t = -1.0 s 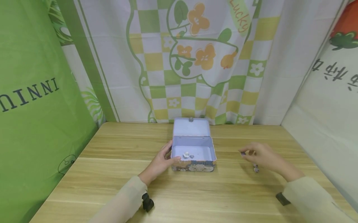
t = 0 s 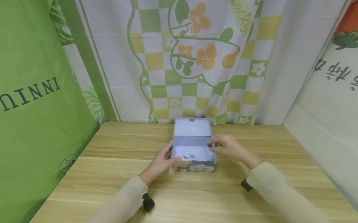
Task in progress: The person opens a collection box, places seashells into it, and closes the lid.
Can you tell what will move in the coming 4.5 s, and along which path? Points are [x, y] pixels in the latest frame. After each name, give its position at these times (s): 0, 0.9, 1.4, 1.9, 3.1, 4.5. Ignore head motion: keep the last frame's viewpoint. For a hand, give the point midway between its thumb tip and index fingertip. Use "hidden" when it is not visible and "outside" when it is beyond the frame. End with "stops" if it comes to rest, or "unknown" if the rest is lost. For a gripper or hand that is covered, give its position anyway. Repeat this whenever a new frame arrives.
dark purple-gray seashell: [210, 146] [198, 149] [197, 155] stops
right hand: [211, 146] [200, 149] [201, 148] [206, 147] [253, 155] [253, 159]

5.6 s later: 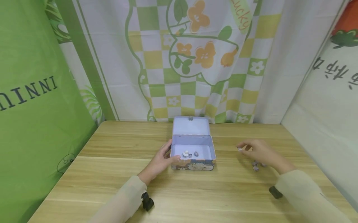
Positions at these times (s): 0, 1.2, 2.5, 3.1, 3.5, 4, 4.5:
small pale seashell: [240, 149] [203, 146] hidden hidden hidden hidden hidden
right hand: [240, 149] [204, 147] [199, 151] [206, 150] [221, 150] [245, 152] [255, 154]

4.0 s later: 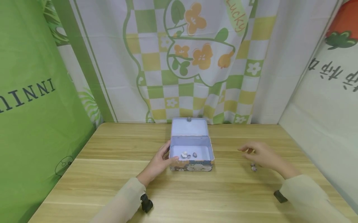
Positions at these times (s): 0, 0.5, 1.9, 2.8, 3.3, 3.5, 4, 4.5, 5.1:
round purple-gray seashell: [256, 161] [256, 161] [256, 161] [247, 150] [228, 147] [221, 145] [206, 146] [200, 145] [198, 147]
right hand: [243, 152] [253, 154] [255, 160] [247, 149] [230, 147] [222, 146] [207, 146] [202, 146] [203, 146]

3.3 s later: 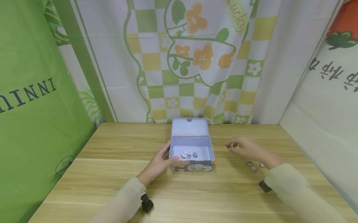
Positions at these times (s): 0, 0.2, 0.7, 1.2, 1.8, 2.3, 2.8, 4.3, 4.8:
round purple-gray seashell: [229, 147] [221, 146] [206, 146] [201, 145] stops
right hand: [230, 147] [222, 146] [207, 146] [203, 146] [203, 146] [206, 146] [220, 147] [263, 165] [262, 165]

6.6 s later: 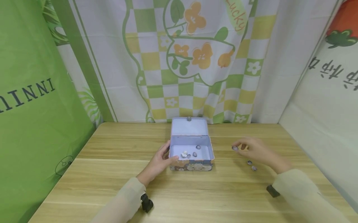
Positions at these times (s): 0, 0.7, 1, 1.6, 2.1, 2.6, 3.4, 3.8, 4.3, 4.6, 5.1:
oval lilac seashell: [235, 148] [213, 145] [206, 145] [203, 146] hidden hidden hidden hidden hidden hidden hidden
right hand: [236, 148] [216, 145] [209, 146] [206, 147] [207, 146] [216, 148] [242, 154] [247, 159] [249, 163] stops

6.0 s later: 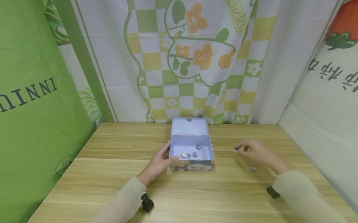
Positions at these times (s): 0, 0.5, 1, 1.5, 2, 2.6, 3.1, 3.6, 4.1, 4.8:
purple and white seashell: [235, 150] [220, 147] [207, 146] [201, 146] [204, 155] stops
right hand: [237, 150] [222, 146] [209, 145] [205, 145] [206, 145] [218, 149] [235, 154] [249, 160] [253, 167] [252, 167]

